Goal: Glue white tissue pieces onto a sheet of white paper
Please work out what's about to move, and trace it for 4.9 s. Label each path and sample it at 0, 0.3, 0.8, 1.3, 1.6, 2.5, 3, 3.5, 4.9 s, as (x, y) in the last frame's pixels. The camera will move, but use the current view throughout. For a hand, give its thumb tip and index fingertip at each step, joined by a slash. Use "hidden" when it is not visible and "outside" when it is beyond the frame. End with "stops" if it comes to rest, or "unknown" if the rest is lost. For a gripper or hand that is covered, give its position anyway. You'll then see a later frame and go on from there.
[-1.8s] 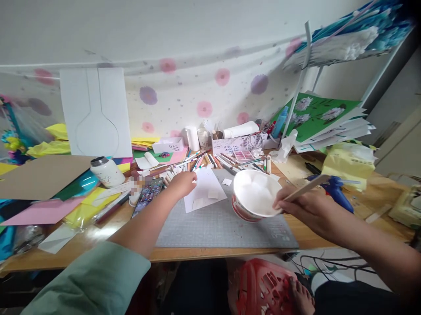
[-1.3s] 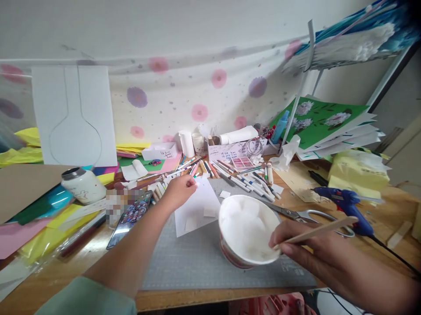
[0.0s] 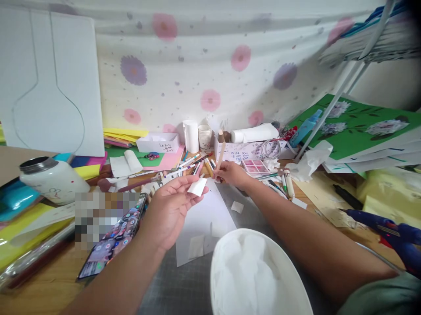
wooden craft stick: (219, 157) (260, 167) (346, 229) (378, 260) (373, 259) (293, 182) (293, 182) hidden outside
small white tissue piece: (197, 186) (199, 190) (221, 224) (232, 232) (239, 237) (257, 197) hidden hidden hidden
small white tissue square: (237, 207) (237, 207) (237, 207) (237, 207) (237, 207) (237, 207) (237, 207) (237, 207) (300, 167)
left hand: (200, 192)/(198, 180) (211, 194)/(208, 197) (232, 226)/(229, 230) (233, 228)/(231, 235) (234, 237)/(243, 241) (228, 221)/(225, 208) (201, 220)/(202, 218) (202, 237)/(201, 237) (303, 178)/(303, 166)
right hand: (210, 170)/(213, 176) (244, 191)/(243, 199) (304, 267)/(301, 277) (298, 284)/(292, 290) (285, 284)/(279, 288) (273, 199)/(269, 199) (298, 204)/(300, 202) unknown

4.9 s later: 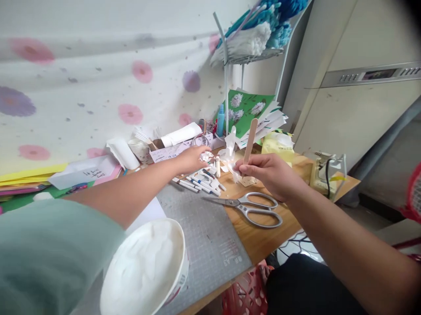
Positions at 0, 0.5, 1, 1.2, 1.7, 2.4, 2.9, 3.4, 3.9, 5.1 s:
wooden craft stick: (249, 145) (189, 180) (175, 179) (182, 199) (178, 207) (178, 204) (170, 219) (200, 185) (198, 206) (177, 221)
layered white tissue piece: hidden (179, 218) (143, 236) (142, 239) (135, 238) (137, 240) (126, 237) (141, 219) (104, 243) (133, 248)
left hand: (210, 164)/(212, 155) (171, 224)/(178, 191) (139, 232)/(136, 234) (141, 234)/(135, 236) (141, 237)/(136, 238) (140, 240)/(138, 234) (134, 251)/(131, 257) (128, 231)/(127, 240) (97, 243)/(91, 260) (139, 242)/(140, 245)
right hand: (237, 168)/(235, 171) (177, 211)/(178, 214) (156, 217)/(152, 217) (154, 226)/(148, 220) (147, 234)/(141, 233) (147, 233)/(143, 232) (141, 241)/(133, 241) (172, 201)/(172, 201) (165, 239)/(162, 246) (148, 246)/(142, 246)

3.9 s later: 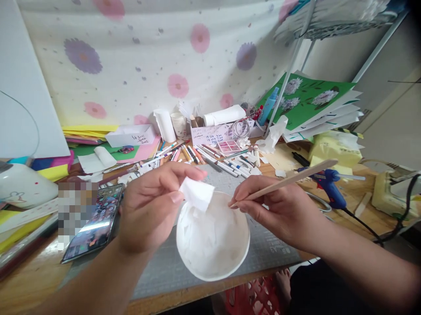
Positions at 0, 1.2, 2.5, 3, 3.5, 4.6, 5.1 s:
wooden craft stick: (284, 182) (305, 187) (297, 197) (296, 196) (297, 211) (275, 173) (272, 173)
layered white tissue piece: (197, 193) (222, 205) (214, 213) (213, 213) (214, 215) (227, 212) (225, 203)
left hand: (190, 191)/(189, 205) (214, 202)/(222, 206) (219, 213)/(217, 206) (219, 212)/(217, 205) (216, 211)/(218, 207) (213, 208)/(220, 216) (210, 209)/(215, 224)
right hand: (238, 207)/(236, 212) (248, 207)/(248, 204) (237, 215)/(236, 212) (235, 214)/(234, 213) (233, 222)/(228, 226) (237, 198)/(237, 197) (233, 194)/(233, 197)

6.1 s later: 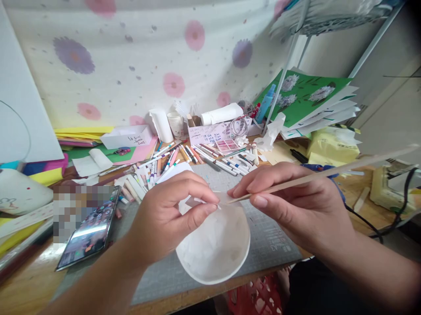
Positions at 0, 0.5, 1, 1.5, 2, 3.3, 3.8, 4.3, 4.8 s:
wooden craft stick: (316, 176) (309, 178) (312, 185) (312, 182) (310, 181) (316, 201) (326, 180) (407, 217) hidden
layered white tissue piece: (222, 199) (221, 201) (220, 201) (219, 204) (218, 205) (216, 207) (213, 203) (237, 225) (236, 234)
left hand: (213, 206)/(218, 207) (213, 200)/(214, 205) (212, 202)/(216, 206) (214, 204)/(218, 209) (213, 203)/(216, 209) (212, 205)/(212, 218) (209, 205)/(211, 220) (226, 220)/(229, 241) (223, 231)/(229, 254)
right hand: (248, 201)/(248, 198) (240, 206)/(239, 205) (240, 204)/(241, 204) (241, 202)/(242, 203) (239, 203)/(242, 204) (236, 211)/(234, 214) (245, 201)/(245, 202) (269, 229)/(270, 232) (276, 246)/(277, 247)

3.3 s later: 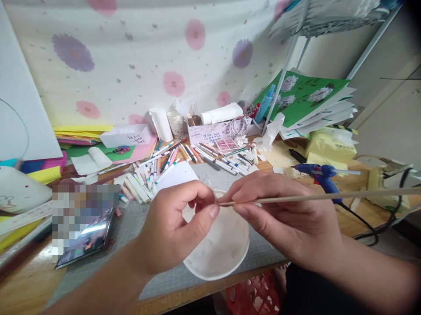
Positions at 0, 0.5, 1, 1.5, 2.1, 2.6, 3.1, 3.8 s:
white paper bowl with red print: (218, 239) (218, 239) (218, 239) (218, 239) (218, 239) (218, 239) (218, 239) (222, 209)
wooden craft stick: (316, 197) (325, 177) (402, 211) (420, 221) (417, 220) (273, 181) (349, 160) hidden
layered white tissue piece: (218, 204) (214, 200) (238, 221) (237, 229) (237, 237) (180, 229) hidden hidden
left hand: (213, 202)/(213, 215) (211, 202)/(212, 217) (227, 217)/(230, 238) (225, 227)/(230, 249) (224, 228)/(227, 250) (166, 233)/(160, 249) (204, 260)/(207, 231) (215, 240)/(218, 242)
right hand: (237, 207)/(236, 210) (246, 198)/(246, 199) (270, 224)/(271, 227) (277, 240)/(278, 241) (273, 235)/(274, 244) (243, 203)/(240, 207) (295, 186)/(286, 192) (249, 232)/(235, 230)

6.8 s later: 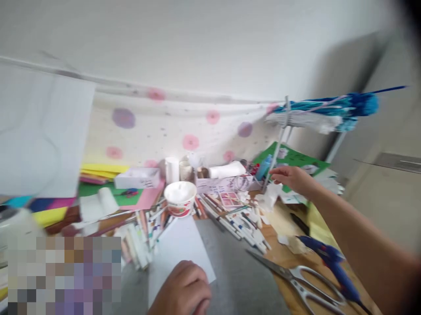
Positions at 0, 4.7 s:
right hand: (271, 175)/(268, 175) (147, 182)/(150, 182)

